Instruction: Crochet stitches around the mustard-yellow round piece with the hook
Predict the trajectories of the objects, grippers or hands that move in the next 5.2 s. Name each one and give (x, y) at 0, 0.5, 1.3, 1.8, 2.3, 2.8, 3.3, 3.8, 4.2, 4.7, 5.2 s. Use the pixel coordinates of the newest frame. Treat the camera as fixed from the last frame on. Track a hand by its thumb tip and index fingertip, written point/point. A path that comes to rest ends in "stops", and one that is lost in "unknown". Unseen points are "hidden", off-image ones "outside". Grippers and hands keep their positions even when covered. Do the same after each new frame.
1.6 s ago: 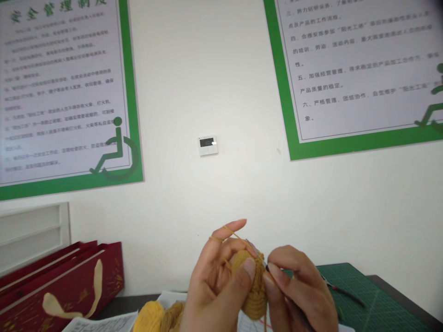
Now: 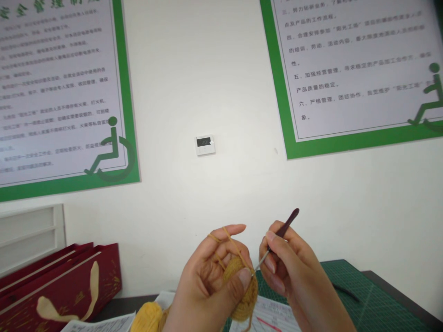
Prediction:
mustard-yellow round crochet piece: (242, 290) (247, 290) (242, 288) (246, 283) (244, 277) (241, 277) (241, 278) (242, 280) (241, 280) (241, 273) (248, 283)
crochet hook with maroon handle: (276, 240) (282, 240) (270, 243) (284, 243) (288, 241) (305, 249) (312, 258) (317, 296) (291, 301) (260, 282) (319, 264)
left hand: (255, 266)/(244, 229) (261, 269)/(254, 234) (253, 264)/(246, 233) (250, 264)/(239, 228) (244, 264)/(237, 232) (243, 265)/(234, 233) (245, 264)/(233, 232) (242, 266)/(230, 231) (240, 268)/(227, 229) (245, 265)/(224, 220) (246, 261)/(210, 207)
right hand: (262, 228)/(269, 247) (265, 229)/(274, 245) (260, 236)/(262, 256) (269, 242)/(266, 246) (280, 243)/(272, 245) (286, 253)/(278, 255) (283, 265)/(276, 261) (277, 290)/(277, 285) (270, 293)/(277, 292) (259, 285)/(260, 296) (294, 268)/(290, 265)

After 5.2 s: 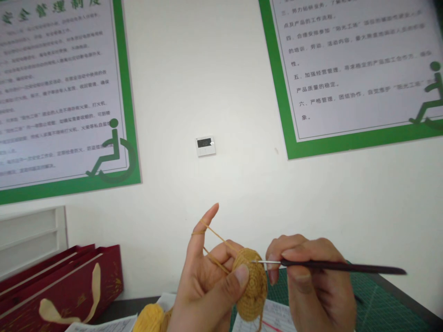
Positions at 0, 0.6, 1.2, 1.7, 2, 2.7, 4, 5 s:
mustard-yellow round crochet piece: (251, 284) (247, 284) (248, 286) (249, 288) (248, 289) (246, 288) (245, 290) (246, 303)
crochet hook with maroon handle: (322, 265) (276, 289) (275, 243) (282, 242) (289, 243) (308, 244) (296, 283) (276, 250)
left hand: (248, 261)/(212, 207) (247, 263)/(215, 210) (248, 270)/(232, 217) (248, 266)/(234, 220) (248, 267)/(233, 221) (248, 264)/(232, 221) (254, 268)/(230, 216) (265, 290)/(219, 207)
right hand: (296, 268)/(292, 265) (283, 304)/(279, 294) (273, 234)/(266, 256) (279, 232)/(272, 253) (284, 233)/(277, 256) (291, 241)/(283, 259) (267, 278)/(265, 275) (279, 239)/(268, 257)

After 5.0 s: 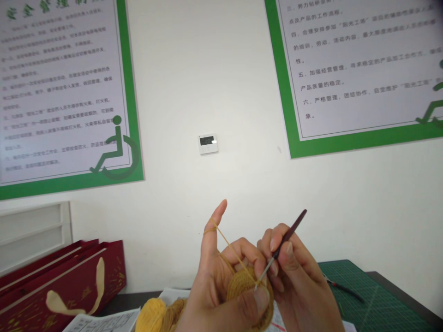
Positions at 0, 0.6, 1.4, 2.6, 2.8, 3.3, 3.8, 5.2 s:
mustard-yellow round crochet piece: (251, 299) (253, 307) (245, 291) (262, 280) (261, 279) (255, 271) (255, 293) (261, 294)
crochet hook with maroon handle: (281, 247) (290, 245) (270, 245) (290, 247) (289, 246) (309, 295) (303, 245) (300, 303)
left hand: (271, 286)/(223, 204) (272, 307)/(229, 207) (263, 273)/(244, 217) (249, 251)/(224, 208) (253, 256)/(217, 205) (261, 262)/(210, 207) (254, 284)/(240, 215) (266, 283)/(252, 222)
right hand: (284, 236)/(272, 253) (294, 240)/(280, 258) (264, 229)/(267, 265) (273, 245)/(270, 248) (271, 246)/(269, 250) (263, 267)/(265, 267) (295, 243)/(289, 250) (275, 273)/(272, 278)

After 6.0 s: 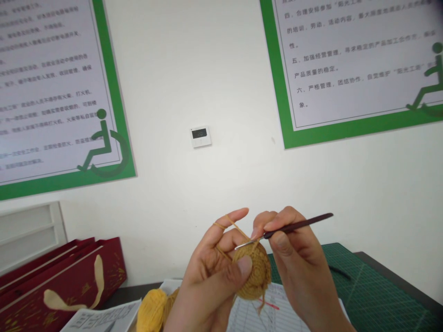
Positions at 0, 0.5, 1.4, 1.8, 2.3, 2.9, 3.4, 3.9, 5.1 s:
mustard-yellow round crochet piece: (252, 270) (245, 276) (245, 278) (244, 280) (245, 280) (246, 279) (245, 270) (248, 272) (256, 282)
crochet hook with maroon handle: (284, 230) (288, 224) (312, 234) (306, 233) (305, 232) (304, 235) (265, 268) (316, 255) (281, 225)
left hand: (253, 257)/(246, 211) (246, 261)/(247, 218) (243, 262)/(246, 221) (243, 259)/(247, 219) (243, 266)/(247, 224) (244, 266)/(246, 223) (248, 251)/(234, 203) (245, 250)/(230, 199) (250, 245)/(242, 208)
right hand: (276, 232)/(273, 236) (290, 222)/(280, 232) (303, 240)/(292, 241) (300, 237)/(291, 242) (299, 237)/(289, 240) (298, 241)/(286, 245) (266, 264)/(266, 269) (293, 252)/(284, 250) (273, 211)/(275, 235)

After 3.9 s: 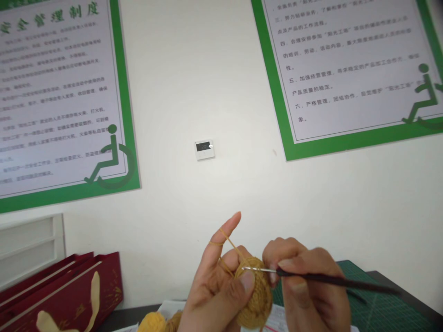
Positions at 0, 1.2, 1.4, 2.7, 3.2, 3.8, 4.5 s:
mustard-yellow round crochet piece: (253, 293) (261, 304) (258, 305) hidden (257, 292) (261, 289) (250, 288)
crochet hook with maroon handle: (318, 278) (284, 244) (287, 244) (288, 243) (277, 247) (285, 246) (300, 244)
left hand: (250, 270)/(234, 217) (254, 265)/(246, 226) (258, 268)/(248, 228) unknown
right hand: (297, 274)/(288, 271) (276, 229)/(279, 254) (276, 230)/(280, 254) (274, 231)/(284, 248) (267, 241)/(265, 258) (280, 244)/(272, 252) (294, 248)/(282, 254)

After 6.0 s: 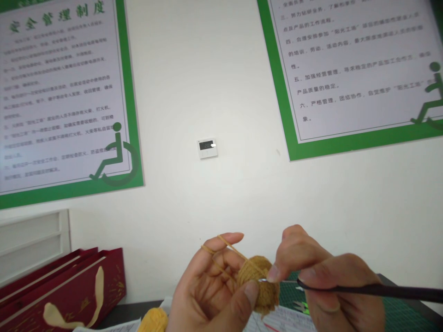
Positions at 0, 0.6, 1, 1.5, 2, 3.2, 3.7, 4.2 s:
mustard-yellow round crochet piece: hidden (256, 284) (256, 278) (258, 285) (258, 288) (267, 283) (259, 295) (264, 298)
crochet hook with maroon handle: (347, 288) (337, 307) (291, 298) (319, 305) (324, 301) (318, 277) (304, 247) (304, 267)
right hand: (321, 288)/(312, 288) (305, 304)/(299, 289) (311, 305)/(293, 307) (303, 303)/(299, 289) (302, 299)/(302, 291) (292, 271)/(286, 263) (303, 250)/(289, 259) (285, 273)/(279, 266)

